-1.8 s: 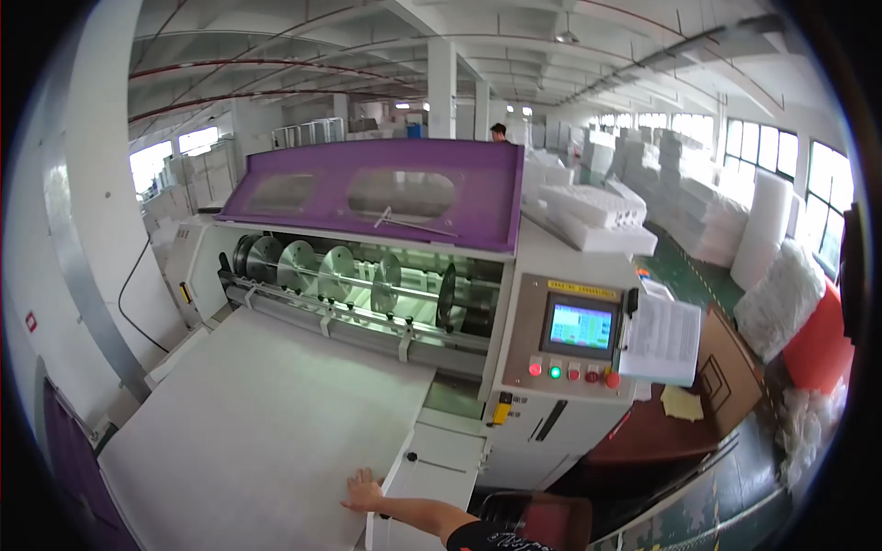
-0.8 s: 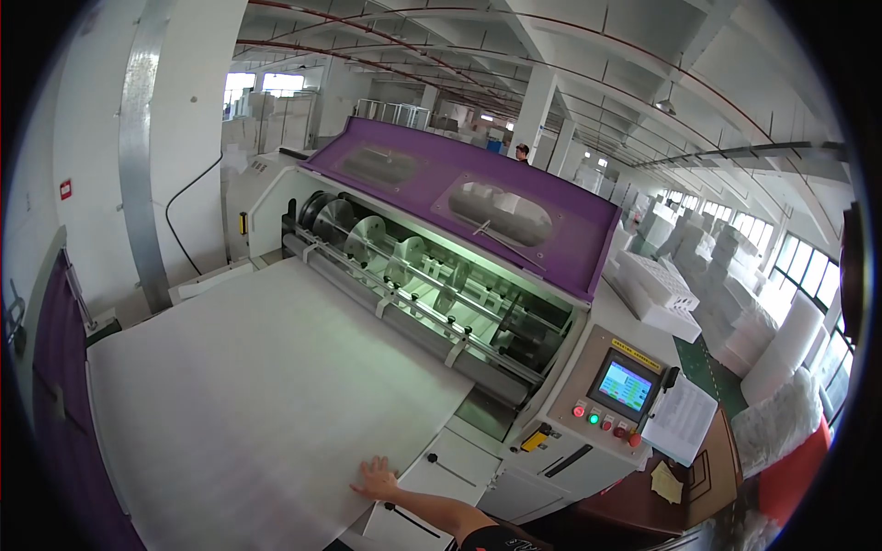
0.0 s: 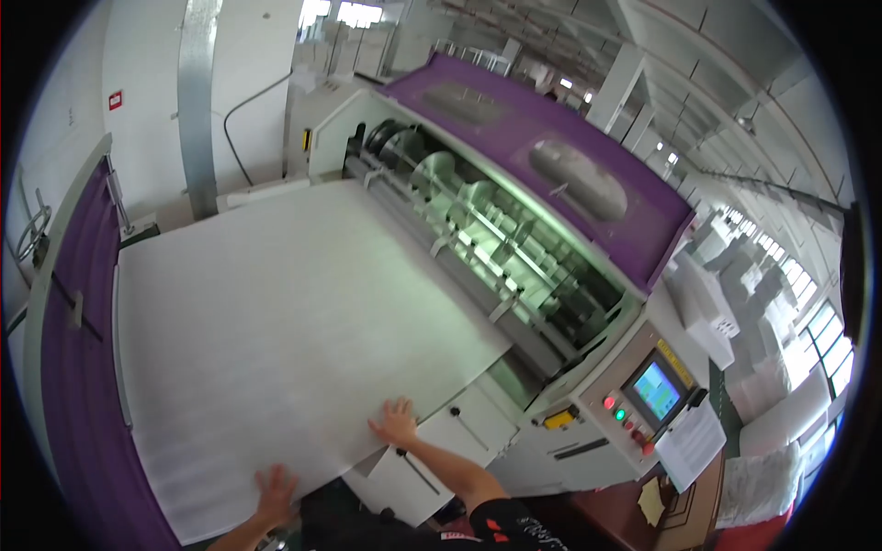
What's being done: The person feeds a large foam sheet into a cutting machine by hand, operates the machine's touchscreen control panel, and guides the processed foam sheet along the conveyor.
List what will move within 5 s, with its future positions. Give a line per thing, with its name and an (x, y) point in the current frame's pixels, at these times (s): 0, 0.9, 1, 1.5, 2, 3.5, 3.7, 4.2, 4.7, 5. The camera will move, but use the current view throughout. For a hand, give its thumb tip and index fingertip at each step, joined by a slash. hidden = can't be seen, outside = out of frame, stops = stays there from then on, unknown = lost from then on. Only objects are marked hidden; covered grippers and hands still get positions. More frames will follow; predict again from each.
large white foam sheet: (283, 331) (255, 330) (256, 329) (263, 337) (304, 346) (278, 336) (280, 341) (309, 345) stops
left hand: (298, 510)/(295, 479) (272, 505)/(270, 478) (274, 505)/(270, 477) (287, 502)/(284, 474) (291, 505)/(290, 476) (279, 504)/(272, 475) (267, 509)/(258, 478) (267, 512)/(263, 478) unknown
right hand: (372, 421)/(391, 402) (361, 424)/(377, 417) (361, 424)/(377, 418) (363, 421)/(379, 416) (364, 419)/(384, 412) (364, 420)/(383, 409) (371, 419)/(387, 409) stops

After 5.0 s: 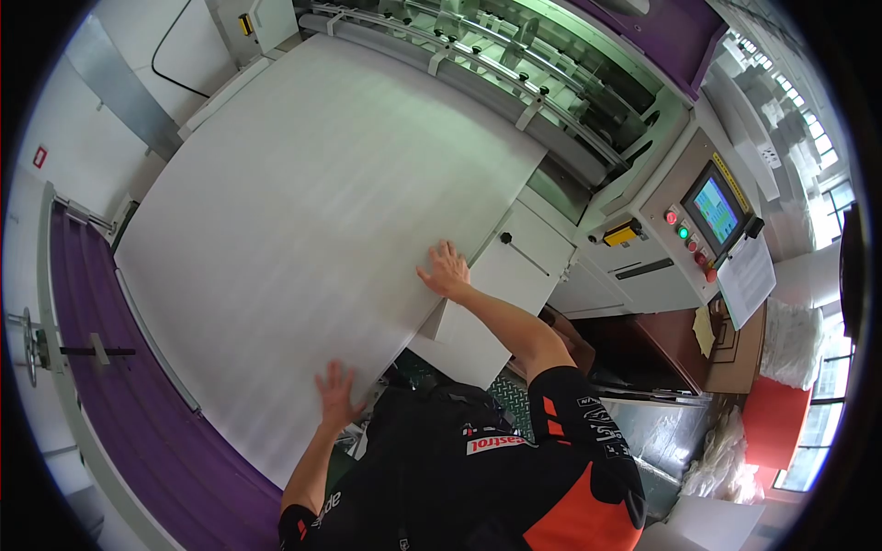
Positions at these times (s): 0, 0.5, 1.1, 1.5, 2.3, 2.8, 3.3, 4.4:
large white foam sheet: (325, 218) (295, 225) (305, 228) (326, 227) (321, 225) (294, 225) (299, 223) (303, 223)
left hand: (366, 403)/(354, 370) (335, 427)/(323, 398) (331, 435)/(328, 404) (331, 434)/(329, 403) (343, 424)/(335, 394) (331, 427)/(322, 402) stops

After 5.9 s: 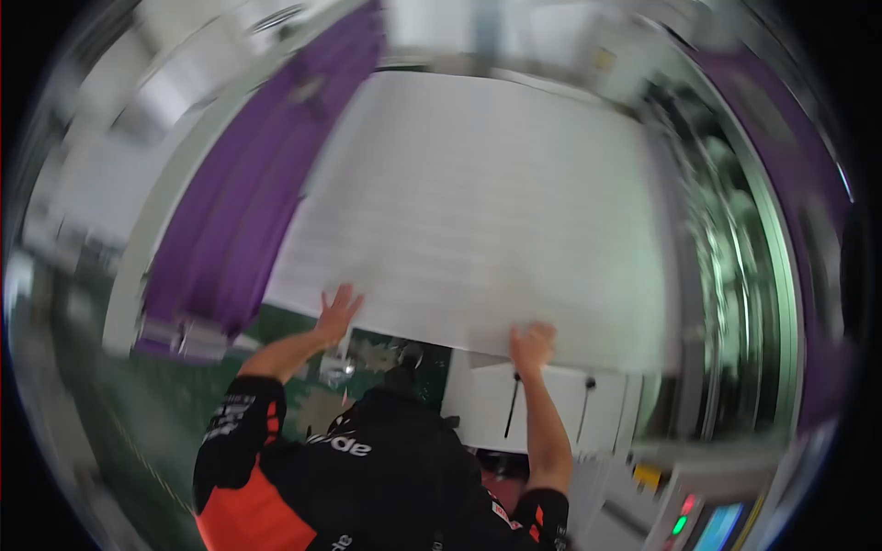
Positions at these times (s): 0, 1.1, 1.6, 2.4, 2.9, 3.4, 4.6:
large white foam sheet: (489, 214) (528, 237) (543, 246) (538, 247) (534, 239) (523, 229) (525, 220)
left hand: (350, 323)/(366, 299) (353, 318)/(369, 301) (398, 341)/(419, 325) (336, 310)/(341, 308) (348, 316)/(353, 315) (402, 342)/(418, 330) (349, 316)/(362, 305)

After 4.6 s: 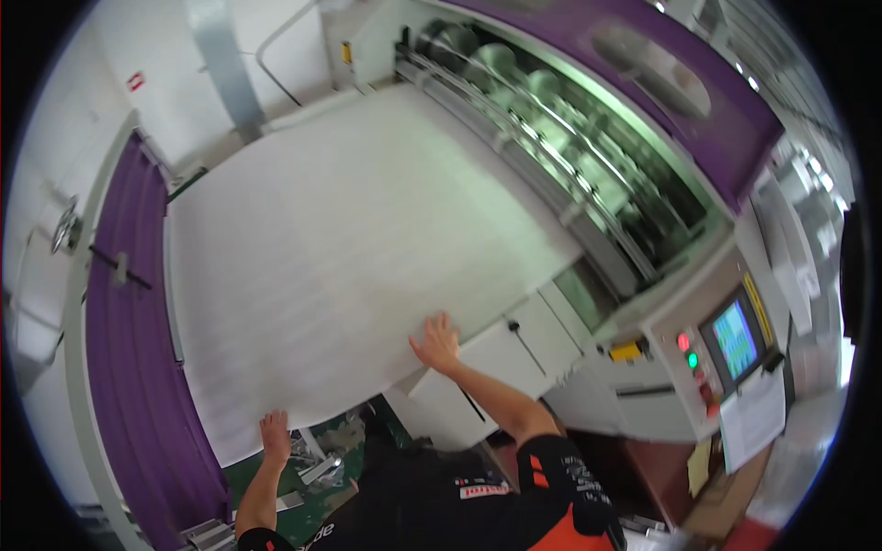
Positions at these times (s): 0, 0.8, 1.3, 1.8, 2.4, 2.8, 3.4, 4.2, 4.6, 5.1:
large white foam sheet: (351, 248) (373, 257) (350, 248) (338, 250) (332, 256) (326, 259) (355, 262) (337, 253) (327, 258) (358, 263)
left hand: (288, 432)/(289, 416) (294, 437)/(292, 408) (279, 438)/(274, 414) (283, 436)/(277, 413) (360, 436)/(363, 427) (263, 435)/(270, 427) (283, 428)/(293, 428) (281, 426)/(290, 418) (289, 427)/(299, 424) (285, 428)/(294, 425)
right hand: (414, 337)/(432, 321) (415, 337)/(435, 318) (413, 338)/(432, 318) (413, 336)/(431, 317) (412, 336)/(431, 318) (395, 315)/(413, 289) (368, 336)/(382, 307) (444, 309)/(455, 279) (392, 338)/(405, 304) (386, 345)/(403, 312)

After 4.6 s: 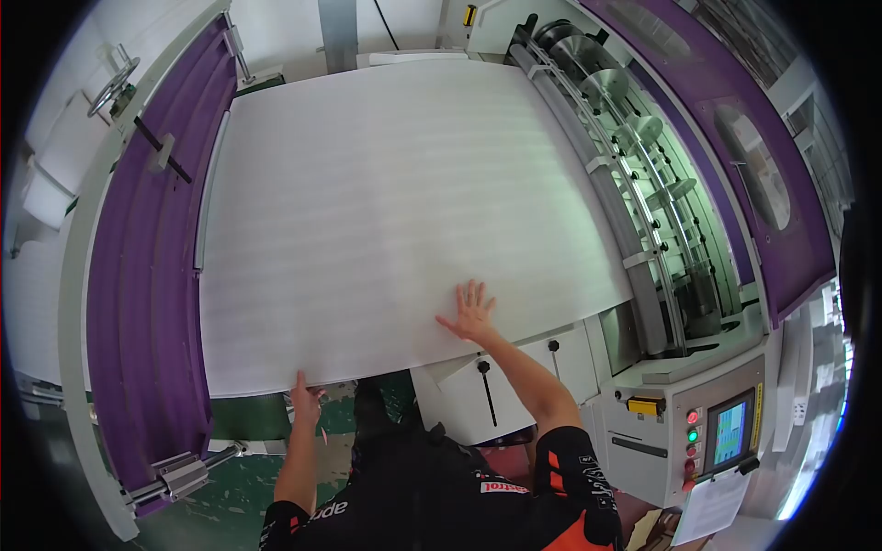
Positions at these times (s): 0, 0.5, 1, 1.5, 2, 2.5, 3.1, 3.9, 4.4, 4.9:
large white foam sheet: (400, 214) (430, 230) (434, 226) (436, 223) (440, 223) (458, 236) (460, 238) hidden hidden (374, 340)
left hand: (298, 372)/(308, 372) (293, 372)/(303, 371) (333, 370)/(344, 370) (298, 370)/(308, 367) (286, 369)/(299, 367) (288, 366)/(301, 365) (310, 374)/(328, 376) unknown
right hand: (439, 318)/(461, 287) (431, 323)/(458, 294) (471, 317)/(493, 291) (466, 323)/(487, 299) unknown

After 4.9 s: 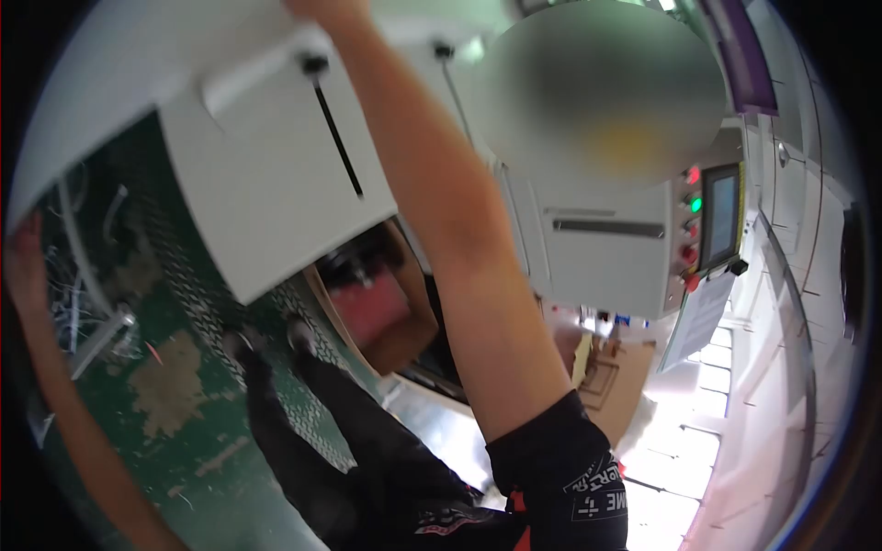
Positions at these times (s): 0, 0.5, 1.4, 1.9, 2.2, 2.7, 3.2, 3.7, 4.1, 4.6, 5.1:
right hand: outside/(310, 5) outside stops

